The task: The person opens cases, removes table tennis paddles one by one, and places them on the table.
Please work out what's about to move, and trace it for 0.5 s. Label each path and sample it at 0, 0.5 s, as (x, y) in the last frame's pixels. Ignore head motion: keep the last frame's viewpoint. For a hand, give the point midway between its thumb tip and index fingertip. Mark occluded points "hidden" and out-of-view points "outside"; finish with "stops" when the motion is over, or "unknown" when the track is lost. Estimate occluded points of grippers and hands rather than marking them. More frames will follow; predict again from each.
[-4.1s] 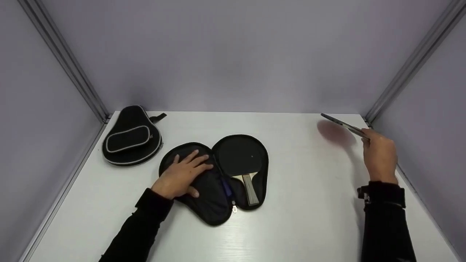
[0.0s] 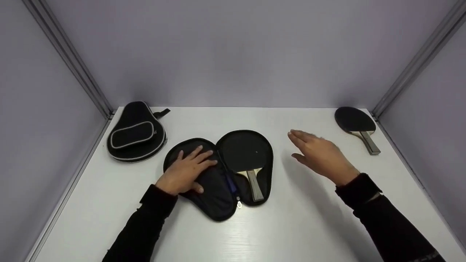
right hand: (292, 144) (270, 165)

